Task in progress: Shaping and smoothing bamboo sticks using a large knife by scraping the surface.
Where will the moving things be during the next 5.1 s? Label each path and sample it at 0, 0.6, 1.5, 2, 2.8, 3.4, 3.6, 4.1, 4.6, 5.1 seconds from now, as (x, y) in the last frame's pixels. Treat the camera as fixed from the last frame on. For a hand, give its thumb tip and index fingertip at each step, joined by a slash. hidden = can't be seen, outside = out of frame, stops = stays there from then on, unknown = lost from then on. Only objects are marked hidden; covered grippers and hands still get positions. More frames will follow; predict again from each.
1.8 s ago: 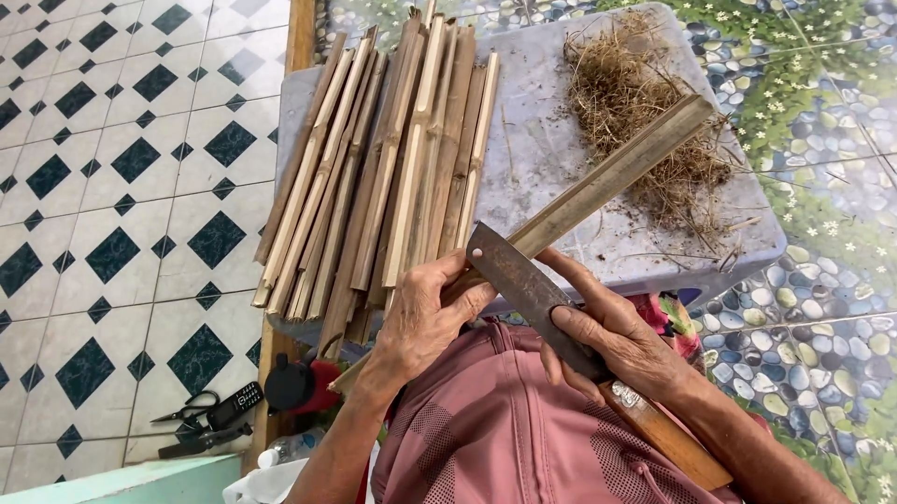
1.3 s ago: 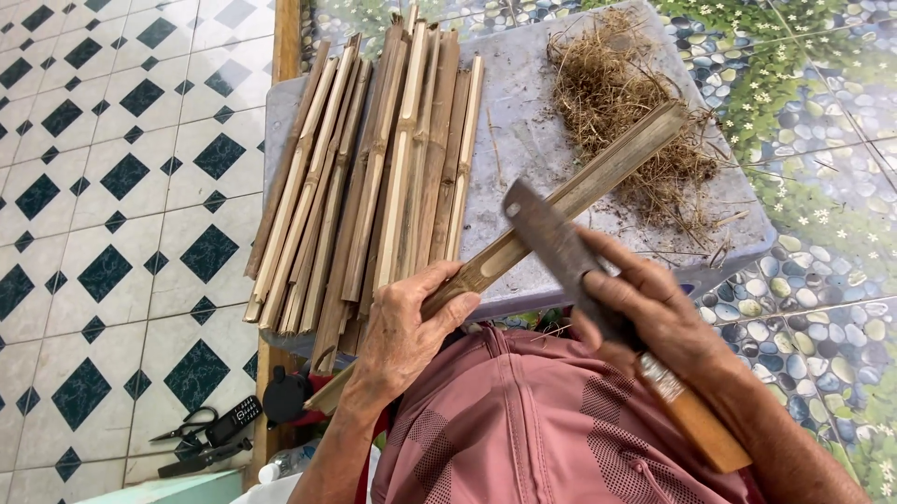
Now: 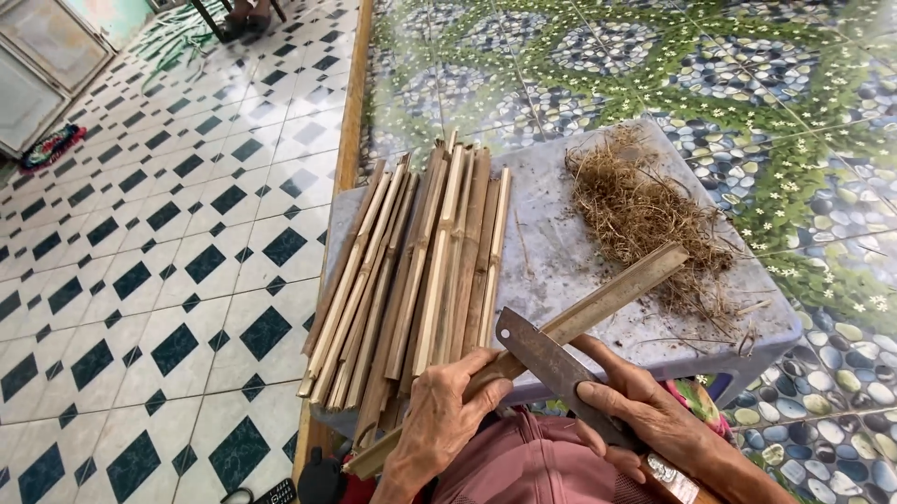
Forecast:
large knife with wooden handle: (619, 430) (705, 371) (628, 455) (590, 431) (610, 432) (681, 391) (685, 386) (737, 357) (636, 387) (626, 393)
split bamboo strip: (519, 358) (497, 368) (348, 280) (413, 325) (537, 332) (545, 329) (547, 330) (512, 348) (465, 328) (446, 327)
left hand: (514, 383)/(503, 352) (495, 385)/(492, 371) (395, 324)/(381, 294) (432, 327)/(429, 303) (512, 376)/(524, 369) (503, 377)/(504, 342) (499, 382)/(499, 347) (485, 376)/(491, 350) (449, 358)/(457, 337) (445, 350)/(449, 327)
right hand: (580, 389)/(558, 337) (677, 324)/(659, 272) (596, 411)/(567, 350) (561, 384)/(533, 324) (584, 396)/(559, 326) (649, 348)/(621, 289) (667, 342)/(644, 281) (718, 307)/(703, 245) (618, 346)/(608, 316) (606, 357)/(597, 327)

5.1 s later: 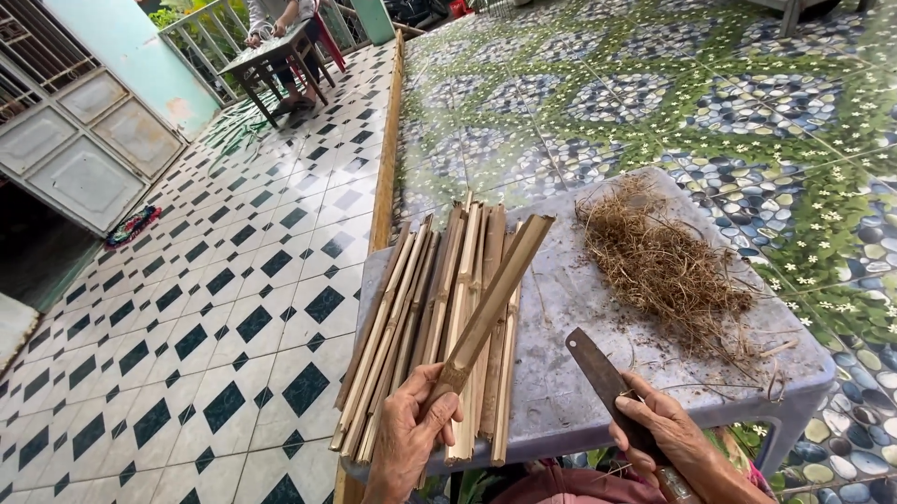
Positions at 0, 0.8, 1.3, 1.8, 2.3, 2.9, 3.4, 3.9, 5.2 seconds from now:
large knife with wooden handle: (643, 437) (607, 473) (619, 457) (684, 410) (655, 425) (650, 440) (646, 437) (643, 429) (592, 462)
split bamboo strip: (455, 371) (505, 365) (518, 384) (522, 393) (441, 372) (444, 371) (451, 379) hidden (501, 383)
left hand: (455, 393)/(459, 371) (490, 409)/(486, 376) (510, 417)/(506, 378) (499, 430)/(500, 396) (440, 405)/(440, 374) (442, 401)/(440, 373) (449, 402)/(450, 376) unknown
right hand: (618, 399)/(611, 370) (566, 424)/(538, 364) (580, 408)/(554, 356) (660, 356)/(639, 315) (630, 374)/(617, 345) (617, 389)/(603, 360) (615, 390)/(602, 362) (610, 383)/(599, 361) (550, 417)/(525, 367)

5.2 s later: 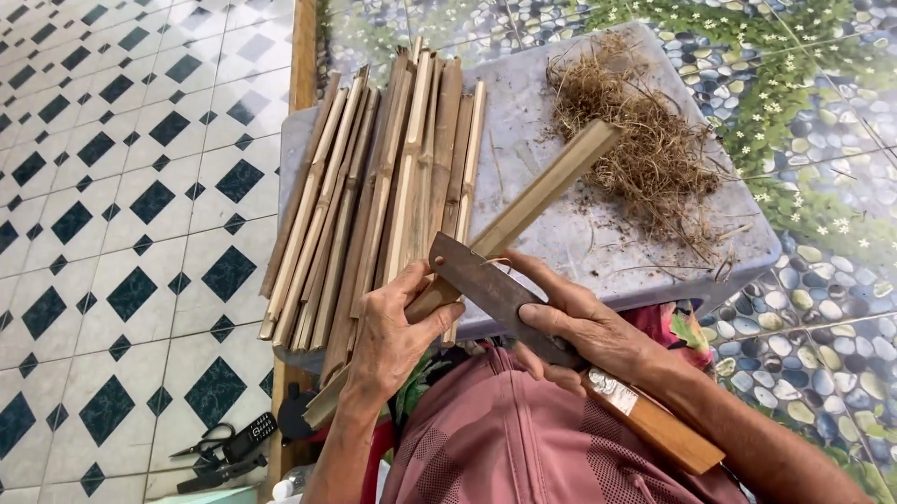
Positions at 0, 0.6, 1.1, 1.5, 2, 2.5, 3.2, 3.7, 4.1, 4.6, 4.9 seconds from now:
large knife with wooden handle: (566, 354) (646, 289) (575, 357) (616, 312) (659, 286) (729, 256) (570, 356) (602, 335) (676, 287) (575, 339) (615, 307)
split bamboo strip: (462, 270) (454, 283) (463, 278) (452, 283) (452, 287) (450, 279) (460, 276) (464, 281) (459, 280) (466, 277) (468, 280)
left hand: (468, 306)/(453, 261) (461, 314)/(453, 270) (462, 312)/(453, 261) (450, 318)/(445, 263) (447, 322)/(445, 266) (444, 303)/(455, 270) (457, 298)/(466, 275) (458, 305)/(460, 260) (454, 305)/(455, 259) (465, 300)/(463, 263) (463, 306)/(463, 259)
right hand: (525, 309)/(493, 252) (616, 255)/(595, 205) (544, 309)/(519, 249) (589, 266)/(563, 212) (631, 230)/(620, 161) (711, 190)/(714, 123) (531, 312)/(501, 257) (568, 283)/(542, 227) (645, 236)/(632, 175) (537, 297)/(513, 242) (588, 261)/(559, 219)

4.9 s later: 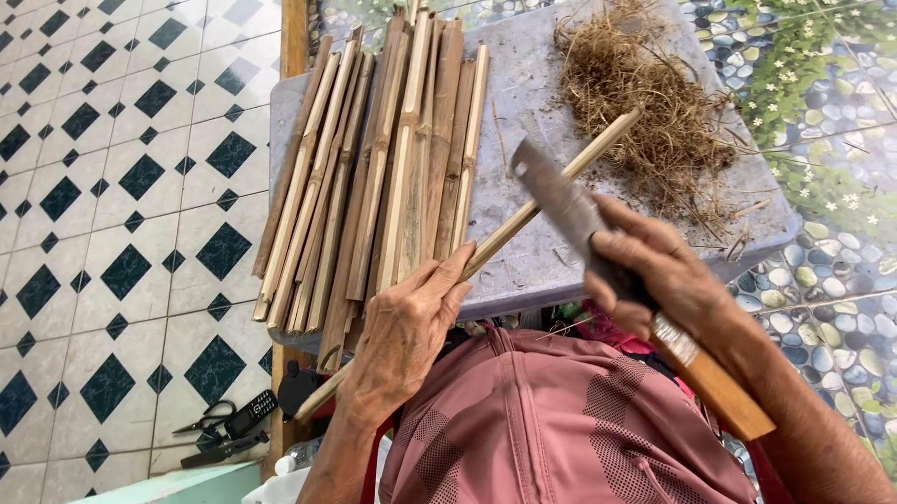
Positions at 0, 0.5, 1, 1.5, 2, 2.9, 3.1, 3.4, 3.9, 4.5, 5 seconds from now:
large knife with wooden handle: (632, 291) (690, 271) (572, 364) (655, 302) (658, 290) (606, 334) (593, 345) (651, 301) (683, 258) (595, 299) (603, 302)
split bamboo strip: (474, 262) (457, 254) (475, 267) (480, 269) (479, 267) (539, 216) (534, 225) (519, 219) (429, 137) (401, 136) (328, 160)
left hand: (468, 290)/(468, 239) (446, 281)/(452, 244) (461, 279)/(481, 236) (449, 287)/(480, 252) (465, 295)/(471, 240) (457, 283)/(457, 234) (460, 288)/(464, 240) (442, 286)/(450, 237) (404, 259)/(428, 228) (418, 266)/(425, 211) (420, 264)/(413, 238)
right hand: (605, 242)/(572, 196) (667, 218)/(644, 162) (532, 327)/(496, 263) (629, 254)/(597, 194) (632, 239)/(603, 173) (581, 283)/(564, 222) (558, 299)/(523, 242) (623, 248)/(589, 205) (677, 196)/(666, 175) (576, 258)/(564, 228) (580, 257)/(561, 235)

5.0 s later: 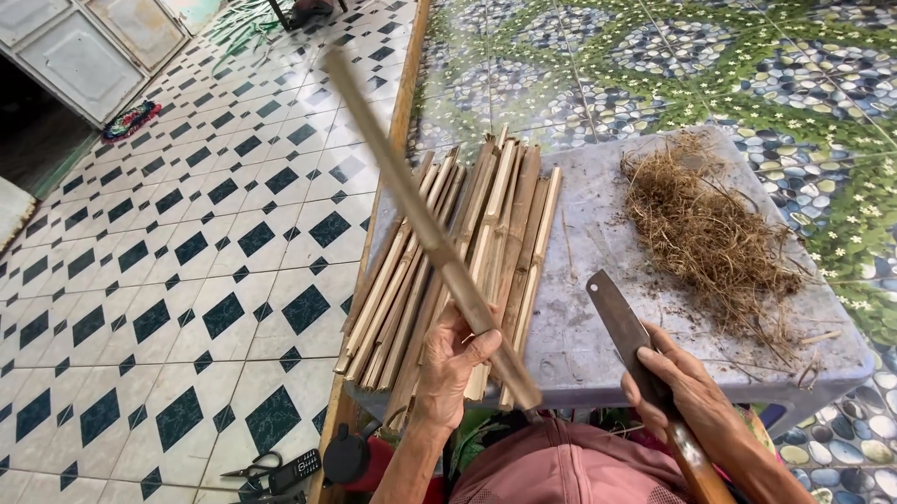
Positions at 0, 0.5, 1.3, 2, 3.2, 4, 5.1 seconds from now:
large knife with wooden handle: (660, 399) (649, 439) (762, 364) (655, 431) (753, 363) (888, 349) (742, 394)
split bamboo strip: (437, 245) (454, 325) (606, 382) (583, 332) (563, 355) (547, 350) (543, 354)
left hand: (496, 335)/(491, 313) (520, 335)/(523, 317) (568, 416)/(604, 371) (556, 371)/(566, 345) (549, 378)/(554, 347) (543, 376)/(550, 354) (530, 379)/(536, 350)
right hand: (637, 353)/(621, 331) (613, 392)/(586, 351) (738, 313)/(743, 294) (622, 386)/(598, 328) (728, 315)/(720, 271) (878, 277)/(854, 244) (717, 341)/(695, 284)

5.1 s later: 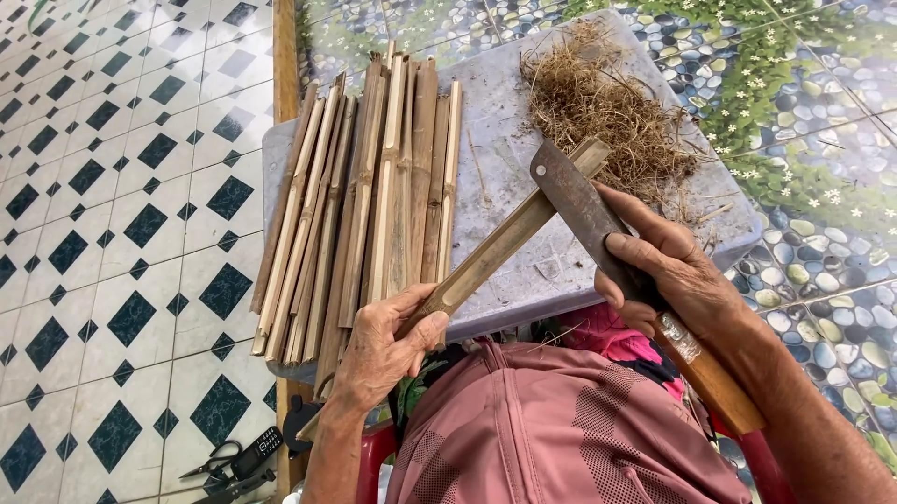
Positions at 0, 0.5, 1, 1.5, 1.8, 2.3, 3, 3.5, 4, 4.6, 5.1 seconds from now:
large knife with wooden handle: (642, 290) (650, 291) (556, 357) (635, 286) (629, 280) (625, 282) (529, 342) (625, 243) (558, 313) (549, 318) (623, 253)
split bamboo strip: (453, 293) (434, 292) (444, 277) (413, 309) (394, 291) (390, 256) (434, 256) (425, 263) (436, 265) (467, 233) (459, 240)
left hand: (442, 321)/(447, 289) (443, 324)/(432, 263) (447, 317)/(441, 265) (425, 330)/(425, 273) (413, 333)/(397, 264) (384, 273)/(395, 253) (422, 288)/(424, 284) (415, 295)/(406, 263) (432, 310)/(429, 267) (415, 302)/(415, 263) (390, 322)/(390, 273)
right hand: (614, 242)/(591, 185) (622, 245)/(610, 186) (513, 320)/(474, 270) (612, 239)/(592, 184) (616, 228)/(604, 186) (594, 232)/(573, 173) (489, 302)/(457, 258) (599, 188)/(572, 153) (518, 269)/(495, 212) (512, 281)/(482, 240) (597, 203)/(581, 192)

